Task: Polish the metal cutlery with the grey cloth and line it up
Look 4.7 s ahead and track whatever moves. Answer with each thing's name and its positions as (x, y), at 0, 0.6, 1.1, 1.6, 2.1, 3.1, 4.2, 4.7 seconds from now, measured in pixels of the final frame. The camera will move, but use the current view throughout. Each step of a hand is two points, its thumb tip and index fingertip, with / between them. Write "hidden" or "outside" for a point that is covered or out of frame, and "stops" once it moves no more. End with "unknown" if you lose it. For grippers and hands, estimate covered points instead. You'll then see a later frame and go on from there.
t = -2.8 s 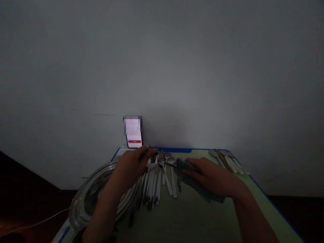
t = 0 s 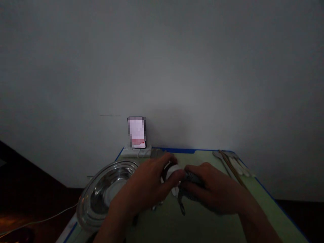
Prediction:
grey cloth: (191, 182) (205, 187) (206, 186) (207, 185) (205, 186) stops
long metal spoon: (180, 175) (181, 174) (181, 175) (181, 173) (178, 172) (176, 172) (175, 172) (180, 159)
left hand: (185, 174)/(180, 170) (175, 168)/(168, 175) (173, 167)/(167, 179) (167, 166)/(157, 178) (164, 165)/(154, 179) (160, 164)/(151, 178) (162, 165)/(153, 179) (160, 157)/(163, 156)
right hand: (181, 186)/(181, 187) (193, 182)/(197, 189) (198, 185)/(198, 188) (199, 181)/(199, 183) (197, 181)/(197, 185) (196, 179)/(198, 183) (192, 179)/(194, 184) (190, 170)/(193, 178)

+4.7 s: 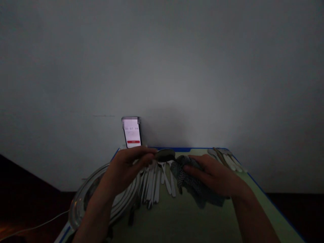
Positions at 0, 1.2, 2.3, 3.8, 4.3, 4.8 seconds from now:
grey cloth: (195, 184) (189, 154) (184, 157) (178, 159) (175, 189) (182, 202)
long metal spoon: (173, 159) hidden hidden (181, 148) (168, 165) (165, 168)
left hand: (154, 156)/(157, 155) (183, 183)/(184, 193) (171, 178)/(169, 188) (171, 163)/(160, 184) (159, 156)/(163, 161) (168, 160)/(167, 172)
right hand: (183, 168)/(186, 176) (200, 137)/(193, 135) (191, 140)/(182, 142) (179, 145)/(174, 150) (165, 183)/(167, 188) (166, 189)/(171, 194)

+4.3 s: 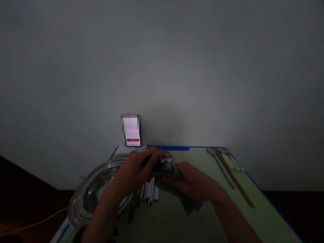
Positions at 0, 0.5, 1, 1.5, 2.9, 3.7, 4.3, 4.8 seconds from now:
grey cloth: (175, 186) (182, 198) (190, 186) (187, 186) (198, 191) (199, 186) stops
long metal spoon: (168, 163) (165, 165) (162, 168) (158, 165) (186, 167) (182, 166) stops
left hand: (159, 153)/(163, 158) (168, 157)/(168, 169) (144, 145)/(149, 159) (151, 175)/(153, 146) (189, 167)/(184, 152) (183, 164)/(180, 156) (182, 163)/(183, 161) (187, 168)/(182, 165)
right hand: (166, 180)/(167, 185) (166, 186)/(171, 191) (176, 180)/(179, 182) (175, 177)/(172, 179) (188, 177)/(184, 176) (188, 176)/(188, 180) (189, 176)/(188, 178) (187, 178)/(188, 181)

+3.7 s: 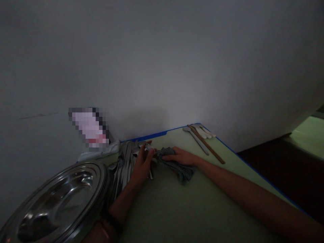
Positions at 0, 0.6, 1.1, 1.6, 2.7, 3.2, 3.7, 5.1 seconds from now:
long metal spoon: (155, 151) (156, 153) (156, 153) (154, 152) (155, 152) (153, 153) (152, 151) (195, 133)
left hand: (155, 148)/(153, 142) (153, 148)/(157, 147) (160, 152)/(155, 151) (157, 149)/(153, 153) (157, 149)/(157, 148) (142, 144)/(144, 147) (149, 147)/(152, 148) (166, 158)/(166, 161)
right hand: (163, 159)/(165, 163) (164, 159)/(164, 162) (162, 162)/(166, 165) (164, 161)/(166, 163) (163, 161)/(165, 164) (162, 162)/(165, 165) (163, 160)/(165, 164) (192, 130)/(192, 131)

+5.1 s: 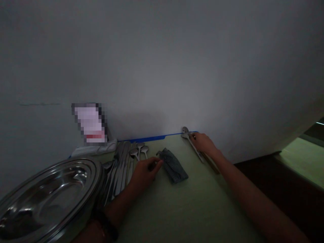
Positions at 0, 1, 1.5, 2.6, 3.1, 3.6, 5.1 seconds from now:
grey cloth: (173, 165) (173, 165) (169, 171) (166, 160) (169, 160) (169, 160) (170, 144)
long metal spoon: (193, 140) (186, 141) (192, 150) stops
small metal spoon: (136, 158) (136, 158) (136, 158) hidden (147, 153) (140, 151) (138, 150)
left hand: (163, 162)/(162, 166) (160, 163)/(160, 166) (155, 165)/(148, 154) (141, 164)/(143, 151) (145, 162)/(145, 154) (142, 158)/(144, 156) (138, 165)/(140, 148)
right hand: (190, 138)/(189, 138) (183, 144)/(183, 140) (162, 156)/(166, 156) (171, 147)/(169, 144) (174, 147)/(171, 145) (172, 150)/(170, 150) (177, 144)/(175, 138)

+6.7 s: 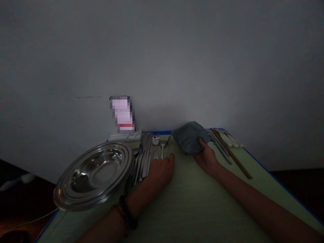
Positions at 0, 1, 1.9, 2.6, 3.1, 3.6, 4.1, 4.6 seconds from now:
grey cloth: (191, 138) (191, 137) (189, 138) (179, 130) (177, 138) (174, 146) (174, 149) (176, 143)
small metal spoon: (167, 146) (170, 147) (168, 136) (163, 139) (165, 143) hidden hidden hidden
left hand: (169, 164)/(173, 155) (168, 165)/(174, 158) (168, 155)/(174, 152) (162, 166)/(167, 165) (167, 163)/(171, 165) (171, 173)/(177, 175) (168, 174)/(175, 180) (172, 178)/(179, 182)
right hand: (198, 138)/(195, 132) (198, 138)/(196, 133) (197, 138)/(194, 134) (189, 128)/(183, 125) unknown

